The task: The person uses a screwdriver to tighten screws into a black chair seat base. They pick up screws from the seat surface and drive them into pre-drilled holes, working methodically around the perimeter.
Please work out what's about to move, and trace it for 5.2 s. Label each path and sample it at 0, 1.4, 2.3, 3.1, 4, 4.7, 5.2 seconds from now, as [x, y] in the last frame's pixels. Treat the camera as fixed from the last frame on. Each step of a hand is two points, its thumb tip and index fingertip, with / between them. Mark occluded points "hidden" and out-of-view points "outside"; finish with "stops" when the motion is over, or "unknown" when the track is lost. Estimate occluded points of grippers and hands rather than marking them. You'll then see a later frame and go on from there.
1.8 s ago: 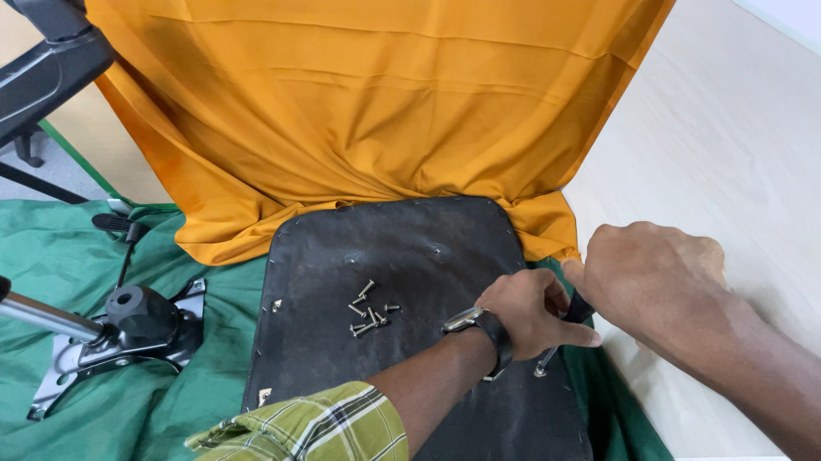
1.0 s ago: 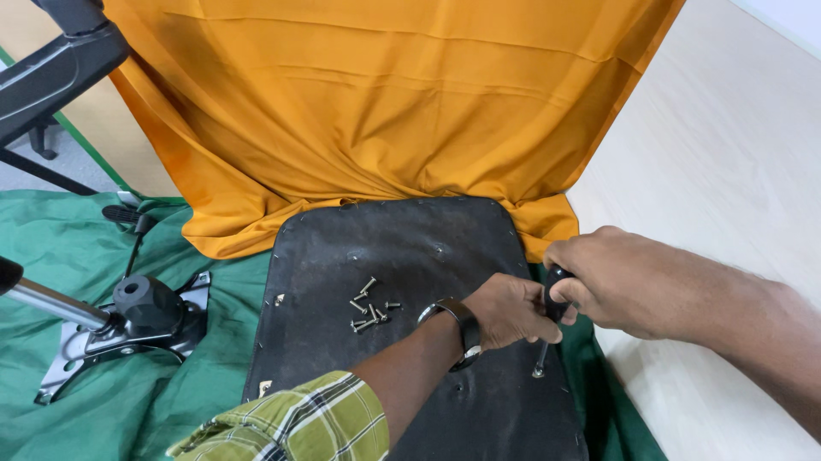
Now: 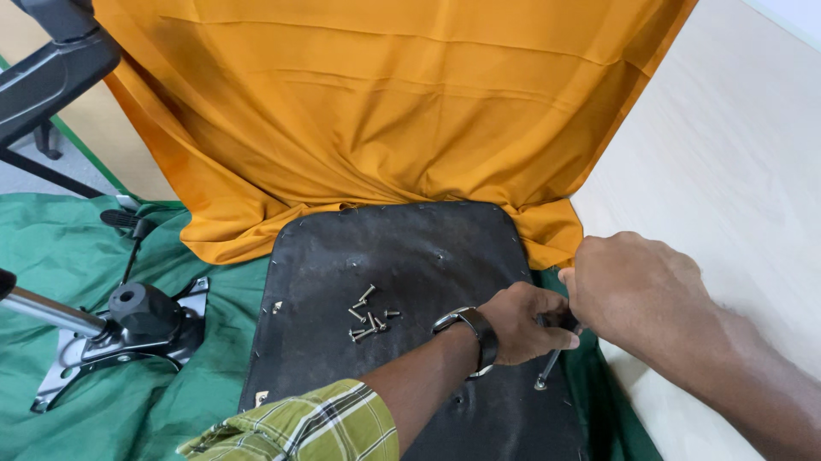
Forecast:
left hand: [576, 344]/[575, 334] [567, 349]/[558, 331] [586, 354]/[569, 323] [581, 345]/[555, 323] [591, 364]/[567, 330] [572, 354]/[543, 338] [591, 352]/[559, 326]
right hand: [561, 280]/[603, 308] [553, 298]/[594, 296] [567, 294]/[607, 316] [558, 303]/[604, 308] [558, 288]/[607, 323] [557, 312]/[588, 312] [554, 303]/[597, 318]

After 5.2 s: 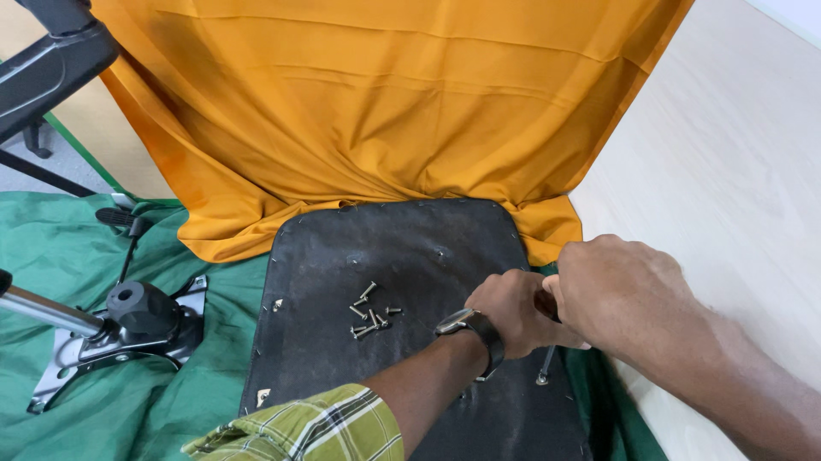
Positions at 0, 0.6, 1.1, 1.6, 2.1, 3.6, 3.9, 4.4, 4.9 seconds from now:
left hand: [588, 348]/[557, 323] [584, 360]/[554, 326] [560, 346]/[562, 326] [568, 347]/[556, 327] [591, 355]/[556, 326] [587, 351]/[551, 327] [583, 356]/[546, 331] [563, 335]/[571, 296] [576, 350]/[542, 312]
right hand: [552, 301]/[595, 315] [561, 284]/[614, 328] [582, 297]/[579, 291] [556, 296]/[597, 317] [556, 282]/[598, 304] [568, 316]/[589, 312] [551, 284]/[591, 306] [568, 313]/[575, 307] [552, 287]/[595, 304]

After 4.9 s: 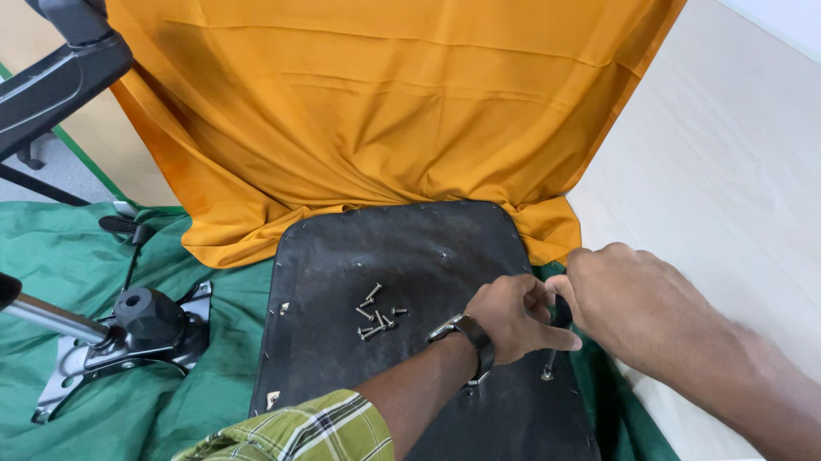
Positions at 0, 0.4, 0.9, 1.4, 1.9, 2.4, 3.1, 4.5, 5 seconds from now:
black-handled screwdriver: [562, 318] [575, 321] [586, 328] [560, 316] [558, 320] [560, 318] [562, 317] [563, 313] [553, 309]
left hand: [576, 348]/[542, 311] [596, 349]/[558, 316] [604, 370]/[568, 331] [568, 352]/[574, 320] [585, 353]/[542, 327] [581, 348]/[562, 323] [579, 344]/[548, 315] [587, 348]/[542, 317] [560, 338]/[559, 317]
right hand: [551, 286]/[595, 303] [572, 286]/[608, 304] [576, 284]/[637, 331] [596, 313]/[572, 304] [558, 311]/[597, 318] [548, 286]/[599, 325] [558, 296]/[607, 308] [543, 292]/[618, 300] [561, 304]/[550, 299]

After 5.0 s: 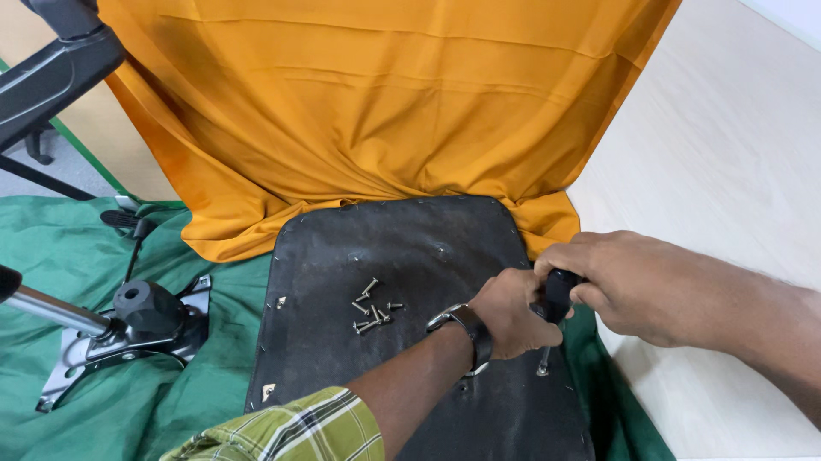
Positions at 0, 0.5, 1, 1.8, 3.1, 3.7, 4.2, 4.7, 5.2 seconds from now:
black-handled screwdriver: [555, 306] [566, 309] [565, 310] [569, 312] [569, 309] [566, 304] [571, 308] [568, 299] [577, 309]
left hand: [562, 336]/[562, 314] [581, 337]/[562, 294] [584, 343]/[551, 303] [586, 342]/[569, 298] [595, 344]/[559, 307] [583, 343]/[557, 287] [595, 343]/[558, 300] [574, 329]/[560, 273] [599, 347]/[558, 288]
right hand: [563, 300]/[552, 296] [551, 290]/[619, 305] [547, 293]/[609, 304] [554, 287]/[618, 304] [549, 283]/[619, 298] [584, 286]/[590, 285] [550, 276]/[617, 300] [599, 291]/[577, 274] [565, 284]/[627, 311]

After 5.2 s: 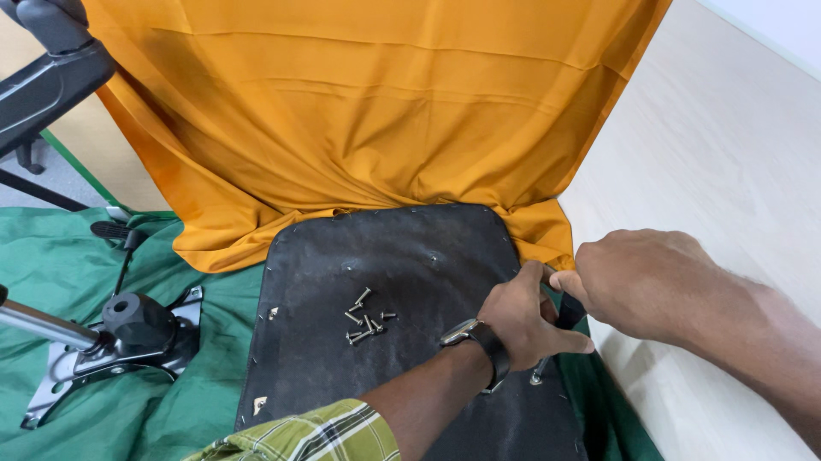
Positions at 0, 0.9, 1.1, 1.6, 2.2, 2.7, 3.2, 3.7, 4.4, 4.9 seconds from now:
black-handled screwdriver: [568, 314] [551, 309] [552, 313] [562, 319] [545, 309] [547, 315] [538, 298] [551, 308] [562, 309] [562, 315]
left hand: [590, 352]/[550, 293] [557, 343]/[542, 312] [558, 340]/[541, 312] [582, 349]/[549, 321] [553, 334]/[539, 324] [573, 348]/[533, 318] [543, 331]/[538, 304] [570, 337]/[534, 313] [563, 343]/[554, 323] [593, 349]/[546, 304]
right hand: [556, 289]/[617, 315] [560, 302]/[580, 298] [544, 292]/[588, 303] [552, 287]/[604, 306] [572, 296]/[536, 263] [533, 292]/[581, 312] [544, 299]/[556, 269] [551, 299]/[579, 300] [575, 311]/[555, 261] [543, 302]/[612, 320]

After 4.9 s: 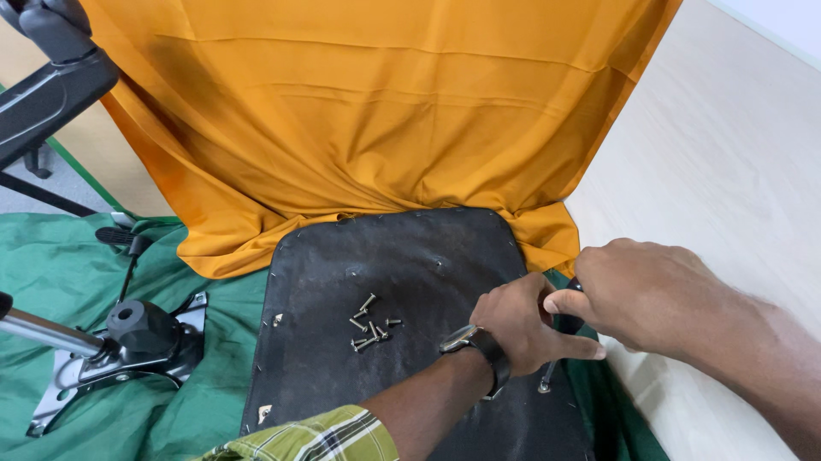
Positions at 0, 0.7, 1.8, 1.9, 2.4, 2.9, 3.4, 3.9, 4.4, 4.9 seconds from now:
black-handled screwdriver: [568, 321] [555, 309] [554, 312] [556, 312] [547, 310] [560, 314] [560, 315] [559, 318] [570, 320] [560, 313]
left hand: [600, 356]/[551, 309] [571, 343]/[573, 324] [575, 344]/[537, 315] [576, 345]/[539, 318] [555, 332]/[543, 311] [581, 350]/[542, 315] [573, 338]/[562, 318] [578, 351]/[546, 322] [582, 347]/[555, 318] [566, 349]/[548, 331]
right hand: [548, 308]/[619, 327] [570, 287]/[560, 278] [549, 294]/[579, 285] [539, 288]/[589, 288] [531, 297]/[529, 264] [546, 281]/[603, 293] [569, 316]/[562, 297] [553, 295]/[600, 306] [559, 274]/[623, 317] [591, 299]/[592, 297]

